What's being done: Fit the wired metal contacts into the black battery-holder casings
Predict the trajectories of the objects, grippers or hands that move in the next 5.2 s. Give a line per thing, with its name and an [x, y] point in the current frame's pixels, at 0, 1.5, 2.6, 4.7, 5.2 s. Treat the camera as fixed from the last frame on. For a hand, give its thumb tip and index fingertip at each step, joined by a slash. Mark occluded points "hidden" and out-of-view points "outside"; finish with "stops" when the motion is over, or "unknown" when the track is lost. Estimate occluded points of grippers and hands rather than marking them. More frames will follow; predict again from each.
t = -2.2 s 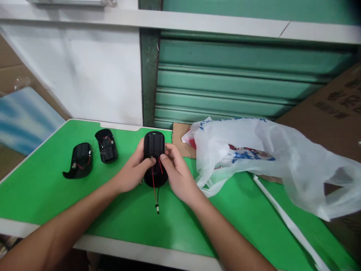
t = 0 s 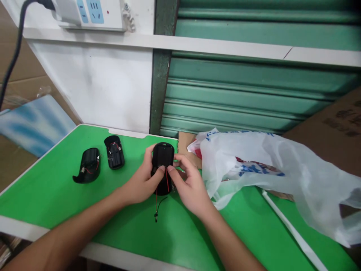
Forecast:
black battery-holder casing with wires: [115, 153] [115, 153] [115, 153] [110, 145] [127, 141]
left hand: [165, 164]/[164, 147] [164, 163]/[168, 145] [162, 166]/[169, 150] [133, 155]/[132, 140] [137, 155]/[143, 134]

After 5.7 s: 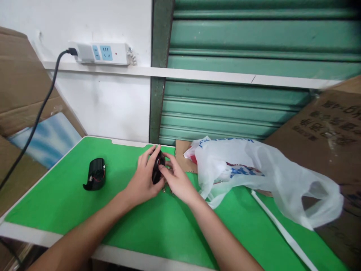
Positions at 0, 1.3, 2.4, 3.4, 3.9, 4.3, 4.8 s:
black battery-holder casing with wires: [157, 166] [159, 179] [159, 174] [159, 174] [159, 174] [161, 172] [161, 172]
left hand: [163, 175]/[161, 146] [160, 160]/[174, 169] [156, 161]/[171, 163] [155, 159]/[169, 160] [156, 162]/[168, 159] [160, 176]/[164, 153] [161, 180]/[164, 152]
right hand: [159, 166]/[160, 155] [170, 163]/[169, 157] [167, 166]/[170, 166] stops

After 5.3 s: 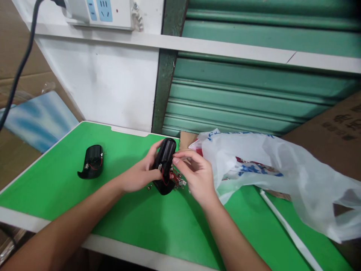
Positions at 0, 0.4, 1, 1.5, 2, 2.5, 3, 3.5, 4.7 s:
left hand: [169, 177]/[169, 141] [170, 173]/[167, 140] [161, 173]/[168, 144] [159, 169]/[169, 146] [160, 166]/[170, 147] [162, 166]/[169, 146] [163, 169]/[168, 144] [163, 171]/[165, 141] [163, 154]/[163, 143]
right hand: [173, 158]/[174, 158] [174, 159]/[174, 158] [176, 158]/[178, 157] [175, 158]/[176, 158] [175, 158]/[176, 157] [175, 158]/[176, 157] [175, 158]/[176, 158] [177, 159]/[175, 159] [165, 166]/[163, 173]

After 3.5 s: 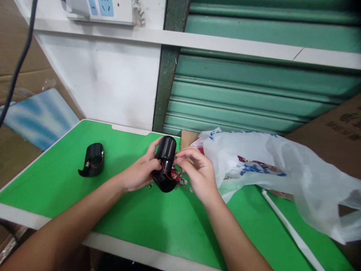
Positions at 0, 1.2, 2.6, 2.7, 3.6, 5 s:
left hand: [164, 169]/[166, 140] [164, 153]/[164, 141] [164, 151]/[163, 141] [164, 151]/[163, 141] [164, 151]/[164, 141] [169, 170]/[166, 139]
right hand: [178, 158]/[176, 158] [166, 164]/[164, 171] [165, 166]/[164, 174] [164, 166]/[164, 174] [165, 166]/[164, 173] [170, 157]/[173, 154]

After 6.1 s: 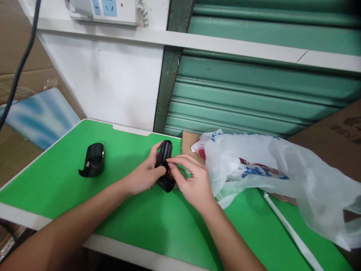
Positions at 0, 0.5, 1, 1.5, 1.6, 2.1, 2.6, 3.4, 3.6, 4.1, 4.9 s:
black battery-holder casing with wires: [165, 166] [165, 166] [164, 166] [163, 166] [163, 166] [164, 167] [163, 167] [163, 167] [163, 167] [165, 166] [172, 162]
left hand: [168, 170]/[166, 143] [169, 171]/[166, 143] [170, 172]/[167, 145] [169, 171]/[165, 144] [169, 171]/[165, 145] [169, 172]/[165, 146] [169, 173]/[165, 146] [169, 172]/[166, 146] [169, 173]/[166, 146] [171, 174]/[166, 144] [172, 160]/[172, 149]
right hand: [172, 163]/[166, 162] [172, 164]/[174, 158] [172, 165]/[170, 159] [170, 165]/[168, 162] [170, 166]/[168, 163] [170, 166]/[168, 163] [171, 166]/[168, 164] [171, 166]/[167, 166] [171, 167]/[167, 166] [170, 167]/[168, 169] [176, 157]/[179, 143]

